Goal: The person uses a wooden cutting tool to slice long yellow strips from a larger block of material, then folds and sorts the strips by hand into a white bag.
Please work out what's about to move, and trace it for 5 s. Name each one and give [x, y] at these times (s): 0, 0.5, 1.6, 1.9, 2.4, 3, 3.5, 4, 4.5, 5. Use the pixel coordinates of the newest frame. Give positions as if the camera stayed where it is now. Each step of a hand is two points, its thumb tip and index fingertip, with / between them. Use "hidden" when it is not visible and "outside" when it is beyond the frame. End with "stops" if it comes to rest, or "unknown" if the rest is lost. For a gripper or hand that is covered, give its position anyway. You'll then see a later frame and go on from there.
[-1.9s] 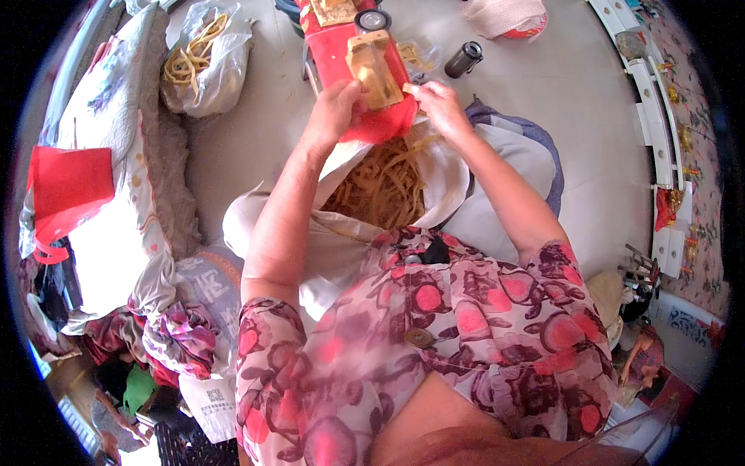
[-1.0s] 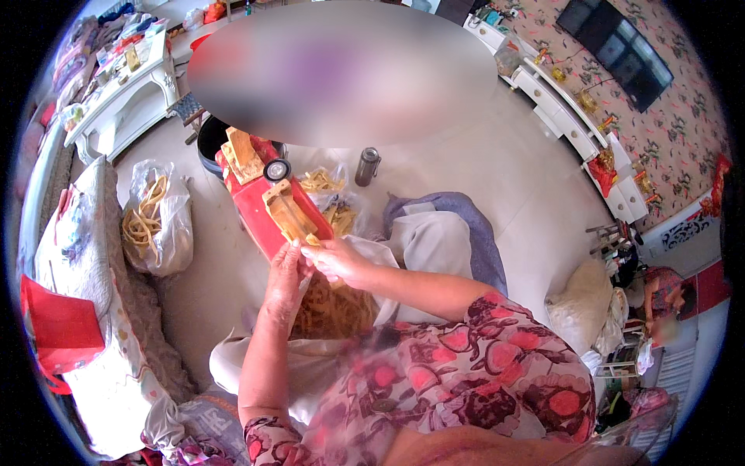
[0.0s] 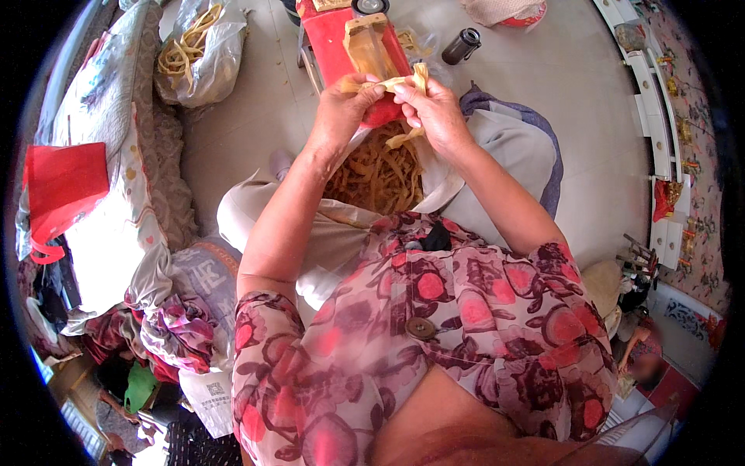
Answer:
long yellow strip: [402, 82] [400, 72] [462, 56] [454, 68] [375, 147] [387, 131] [382, 114] [393, 102] [424, 100] [399, 126]
left hand: [381, 85]/[380, 81] [379, 75]/[376, 73] [375, 103]/[371, 118] [398, 154]/[396, 150] [383, 126]/[398, 132] [380, 123]/[391, 101] [379, 116]/[386, 108] [385, 110]/[391, 102] [378, 103]/[375, 98] [387, 129]/[396, 110]
right hand: [400, 86]/[399, 87] [395, 68]/[394, 71] [461, 47]/[459, 55] [451, 66]/[447, 75] [381, 152]/[379, 146] [391, 111]/[387, 115] [394, 122]/[400, 118] [395, 113]/[392, 116] [454, 79]/[442, 93] [400, 129]/[407, 138]

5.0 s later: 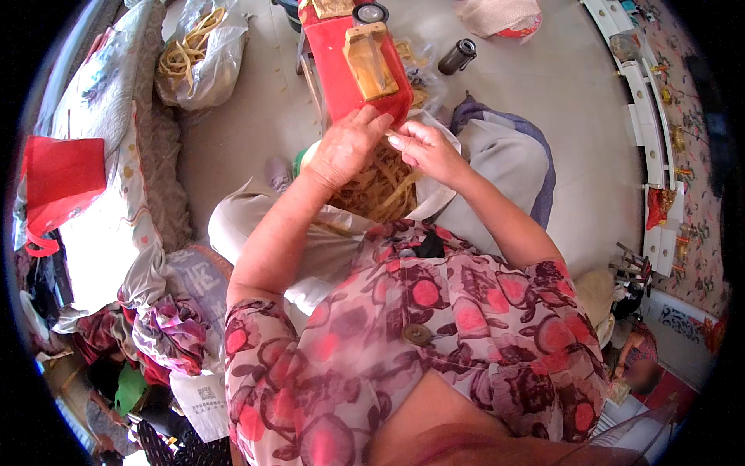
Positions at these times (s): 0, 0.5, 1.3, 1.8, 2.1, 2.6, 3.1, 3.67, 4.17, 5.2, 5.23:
long yellow strip: [390, 134] [380, 95] [398, 80] [376, 125] [378, 135] [377, 131] [383, 112] [409, 108] [400, 122] [386, 66] [386, 67]
left hand: [378, 137]/[388, 119] [360, 96]/[366, 90] [360, 91]/[354, 86] [371, 121]/[389, 127] [382, 132]/[394, 138] [374, 123]/[377, 104] [379, 120]/[386, 106] [397, 114]/[399, 105] [390, 129]/[395, 102] [368, 73]/[360, 74] [368, 72]/[360, 74]
right hand: [392, 138]/[398, 146] [393, 98]/[396, 106] [398, 80]/[404, 93] [378, 138]/[380, 131] [386, 122]/[387, 124] [382, 116]/[381, 120] [396, 123]/[391, 121] [424, 82]/[426, 98] [403, 107]/[406, 115] [397, 66]/[398, 74] [396, 66]/[398, 74]

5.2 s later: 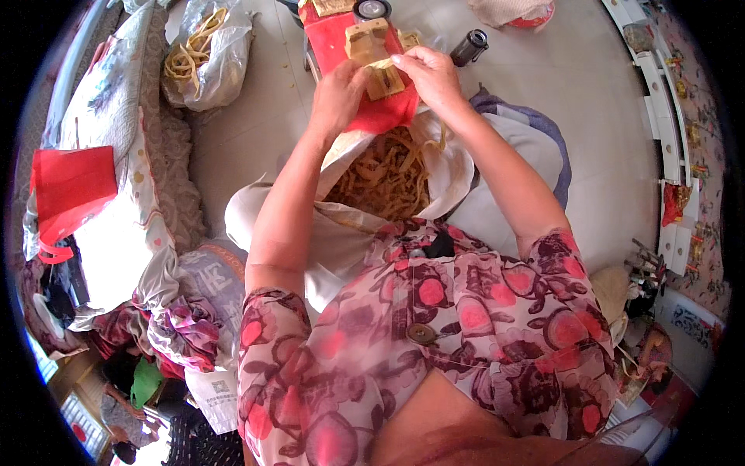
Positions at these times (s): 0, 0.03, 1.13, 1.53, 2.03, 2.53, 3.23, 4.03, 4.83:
long yellow strip: [387, 63] [387, 63] [391, 117] [390, 127] [388, 116] [387, 143] [389, 126] [353, 120] [369, 92]
left hand: [369, 71]/[361, 71] [369, 70]/[361, 71] [392, 128]/[404, 130] [375, 116]/[386, 98] [376, 119]/[383, 113] [374, 131]/[376, 125] [351, 143]/[346, 125] [342, 126]/[342, 123] [322, 104]/[313, 103]
right hand: [397, 62]/[400, 70] [397, 62]/[400, 70] [393, 109]/[394, 112] [395, 104]/[391, 112] [391, 125]/[398, 112] [411, 142]/[406, 156] [413, 111]/[411, 113] [370, 117]/[372, 113] [375, 87]/[380, 83]

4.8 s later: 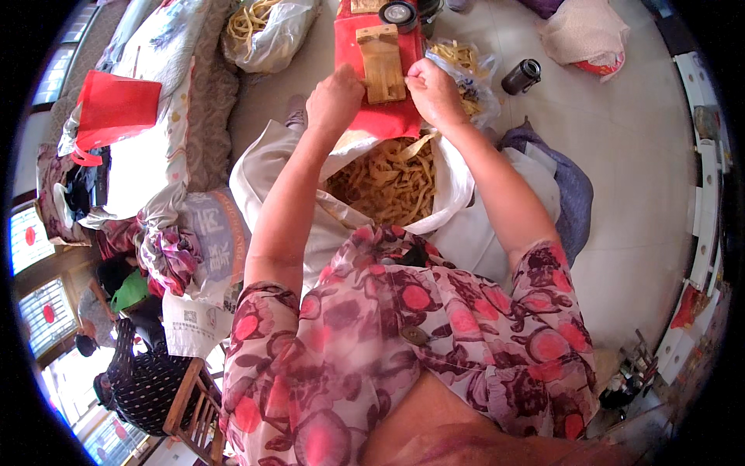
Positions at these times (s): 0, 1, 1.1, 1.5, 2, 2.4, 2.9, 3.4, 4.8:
long yellow strip: [402, 79] [378, 132] [378, 126] [361, 128] [365, 123] [397, 115] [385, 136] [363, 141] [364, 120]
left hand: [355, 82]/[348, 81] [375, 146]/[381, 142] [356, 137]/[366, 121] [357, 128]/[360, 121] [364, 120]/[369, 120] [373, 120]/[379, 135] [375, 146]/[374, 130] [357, 139]/[355, 133] [387, 151]/[400, 158]
right hand: [408, 75]/[414, 73] [376, 120]/[379, 121] [372, 111]/[374, 113] [371, 139]/[380, 134] [374, 127]/[368, 132] [412, 70]/[407, 85] [378, 132]/[384, 134] [367, 148]/[374, 146] [368, 127]/[376, 117]

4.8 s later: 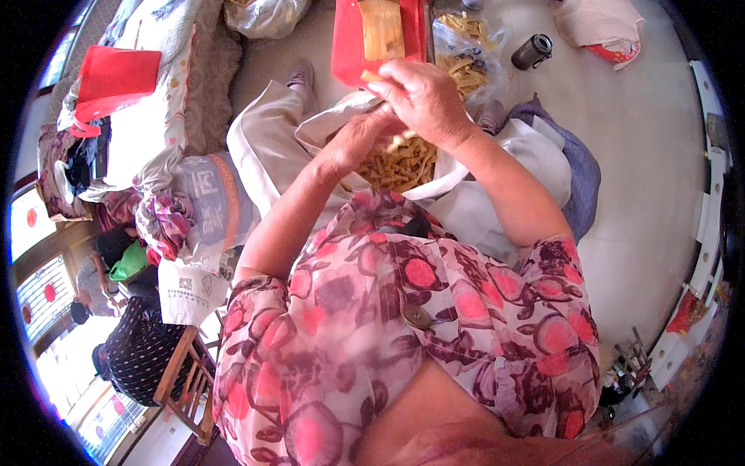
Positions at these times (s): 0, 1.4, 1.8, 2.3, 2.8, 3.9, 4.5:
long yellow strip: [371, 77] [369, 77] [374, 69] [420, 78] [385, 93] [400, 46] [364, 87]
left hand: [394, 112]/[408, 121] [363, 80]/[374, 70] [366, 79]/[373, 78] [407, 89]/[404, 112] [372, 101]/[376, 75] [372, 43]/[366, 47] [369, 101]/[394, 101]
right hand: [375, 84]/[385, 74] [376, 78]/[379, 77] [381, 66]/[384, 73] [406, 37]/[413, 43] [383, 87]/[388, 97] [404, 40]/[413, 49] [371, 93]/[376, 91]

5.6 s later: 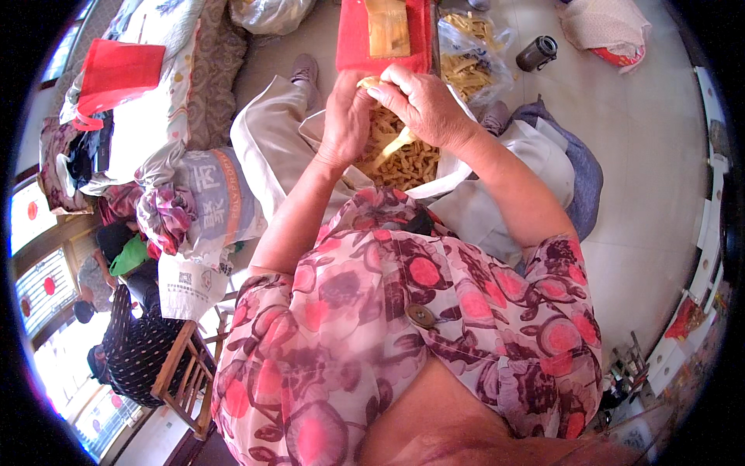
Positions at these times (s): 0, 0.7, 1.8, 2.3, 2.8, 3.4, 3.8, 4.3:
long yellow strip: [370, 84] [381, 64] [388, 64] [397, 33] [390, 104] [391, 98] [397, 86] [385, 66]
left hand: [371, 88]/[378, 80] [380, 75]/[380, 73] [378, 68]/[375, 60] [376, 31]/[376, 35] [394, 100]/[404, 105] [407, 123]/[405, 126] [376, 82]/[387, 60] [375, 74]/[391, 67]
right hand: [375, 91]/[388, 89] [391, 56]/[387, 68] [392, 60]/[400, 57] [403, 29]/[407, 31] [387, 73]/[392, 66] [387, 71]/[385, 73] [399, 63]/[390, 74] [394, 68]/[396, 67]

